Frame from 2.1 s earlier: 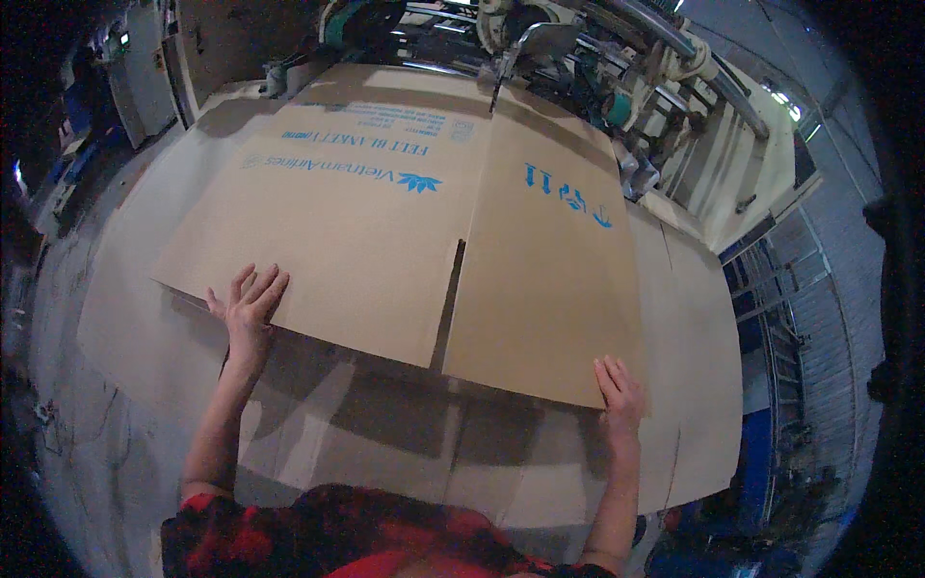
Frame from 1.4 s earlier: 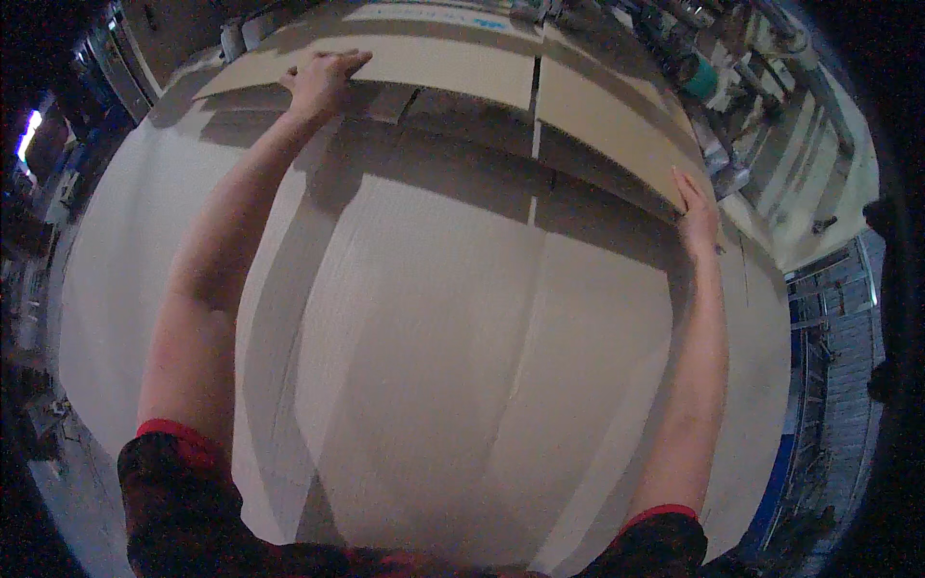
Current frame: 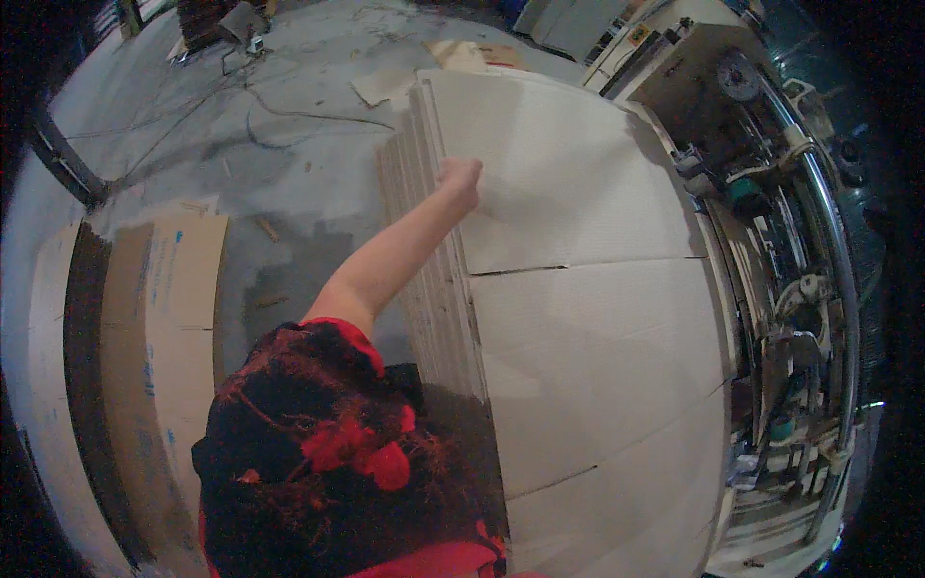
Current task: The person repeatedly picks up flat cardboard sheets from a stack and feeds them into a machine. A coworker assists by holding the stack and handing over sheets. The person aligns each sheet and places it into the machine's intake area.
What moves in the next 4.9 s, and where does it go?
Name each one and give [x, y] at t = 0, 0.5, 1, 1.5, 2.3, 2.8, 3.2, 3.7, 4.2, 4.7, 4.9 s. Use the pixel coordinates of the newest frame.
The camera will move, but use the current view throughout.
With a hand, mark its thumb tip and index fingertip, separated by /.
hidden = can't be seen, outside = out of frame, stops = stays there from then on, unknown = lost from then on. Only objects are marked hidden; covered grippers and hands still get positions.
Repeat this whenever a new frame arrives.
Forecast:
printed brown cardboard box blank: [593, 354] [591, 353] [621, 406] [613, 445] [633, 402] [643, 401] [659, 393] [664, 409] [613, 423] [524, 549] outside
left hand: [476, 164]/[457, 165] [469, 126]/[480, 135] [468, 44]/[482, 33] [530, 288]/[576, 305] [491, 371]/[525, 392] [513, 333]/[544, 339] [528, 332]/[550, 334] [537, 323]/[560, 321] [536, 335]/[570, 328] [431, 364]/[466, 354] [168, 342]/[161, 325]
right hand: [564, 522]/[576, 516] outside outside outside outside outside/[553, 570] [564, 569]/[586, 557] [572, 568]/[601, 553] [605, 557]/[627, 534] outside outside

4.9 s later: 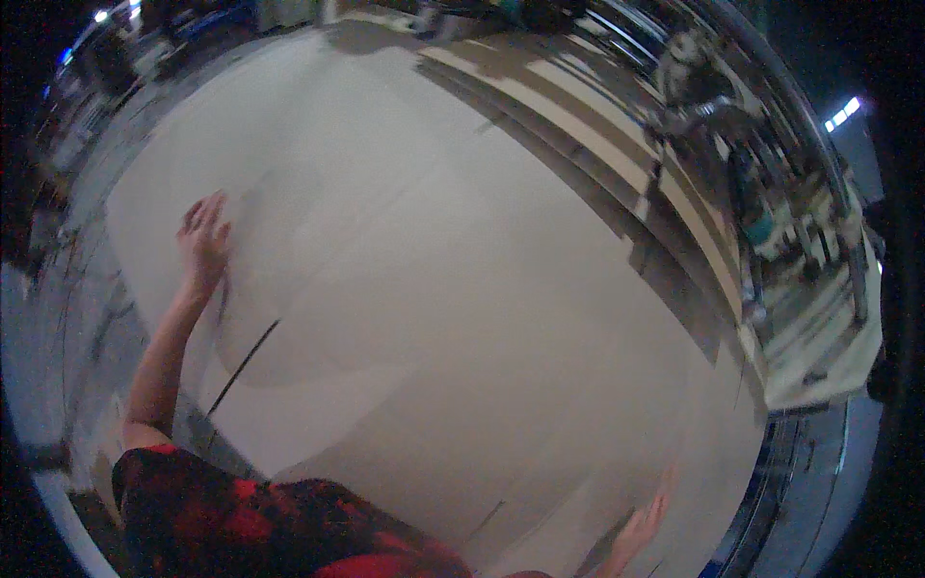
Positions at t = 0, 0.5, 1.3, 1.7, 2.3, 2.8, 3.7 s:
printed brown cardboard box blank: [462, 318] [440, 343] [463, 341] [438, 413] [495, 430] [439, 351] [426, 355]
left hand: [228, 225]/[225, 195] [171, 269]/[177, 264] [132, 211]/[144, 200] [98, 170]/[107, 155] [216, 358]/[235, 347] [276, 405]/[307, 403] [285, 394]/[301, 388]
right hand: [639, 507]/[659, 489] [558, 546]/[578, 537] outside outside outside [508, 576]/[514, 554] [513, 550]/[522, 538]

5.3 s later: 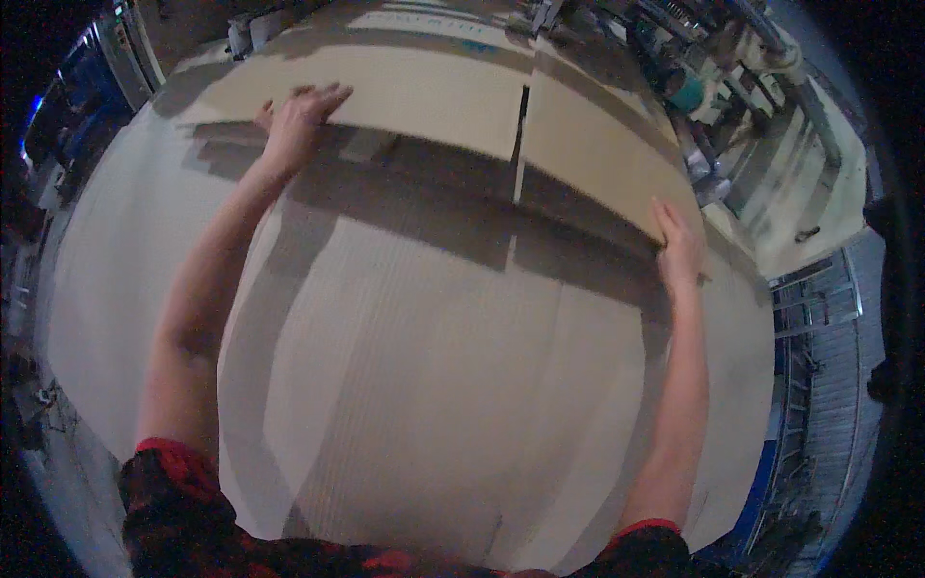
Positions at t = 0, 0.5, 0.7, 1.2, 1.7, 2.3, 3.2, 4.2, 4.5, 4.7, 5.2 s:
printed brown cardboard box blank: [441, 332] [441, 332] [441, 332] hidden hidden hidden hidden hidden hidden outside [291, 547]
left hand: [332, 129]/[344, 87] [208, 491]/[177, 489] unknown
right hand: [669, 237]/[657, 203] [730, 495]/[741, 476] outside outside outside outside outside outside outside outside outside

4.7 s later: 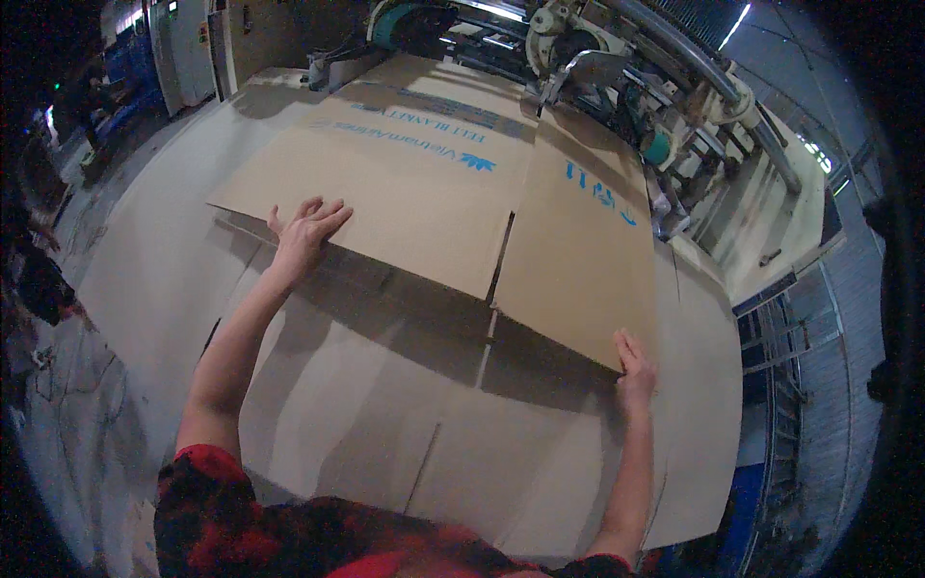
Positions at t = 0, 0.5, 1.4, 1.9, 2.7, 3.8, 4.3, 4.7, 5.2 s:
printed brown cardboard box blank: [462, 173] [480, 139] [328, 49] hidden hidden hidden hidden hidden hidden
left hand: [321, 234]/[346, 213] [386, 133]/[402, 118] [107, 355]/[88, 358] [130, 319]/[105, 327] [130, 319]/[109, 332] [118, 322]/[98, 339] [132, 322]/[101, 338] [125, 322]/[97, 338] [123, 326]/[99, 338]
right hand: [625, 366]/[616, 338] [639, 259]/[629, 230] [490, 338]/[508, 315] [420, 332]/[447, 313] [331, 271]/[354, 251] [334, 262]/[339, 259] [361, 265]/[369, 249] [342, 250]/[352, 253] [337, 256]/[344, 242]

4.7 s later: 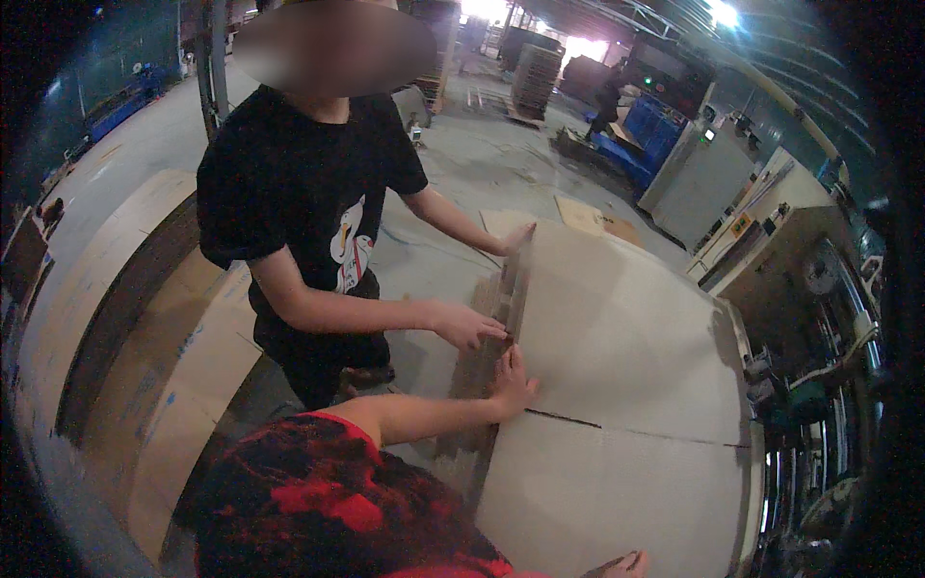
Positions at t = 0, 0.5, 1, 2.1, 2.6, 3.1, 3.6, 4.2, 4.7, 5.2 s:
left hand: [536, 380]/[512, 346] [532, 378]/[512, 347] [556, 383]/[529, 352] [560, 388]/[536, 356] [564, 380]/[541, 349] [562, 383]/[541, 352] [564, 382]/[542, 352] stops
right hand: [637, 558]/[633, 558] [633, 556]/[641, 553] [645, 561]/[649, 558] [639, 557]/[643, 554] [646, 549]/[648, 547] [648, 549]/[649, 546] [647, 543]/[647, 540] [652, 539]/[650, 537] stops

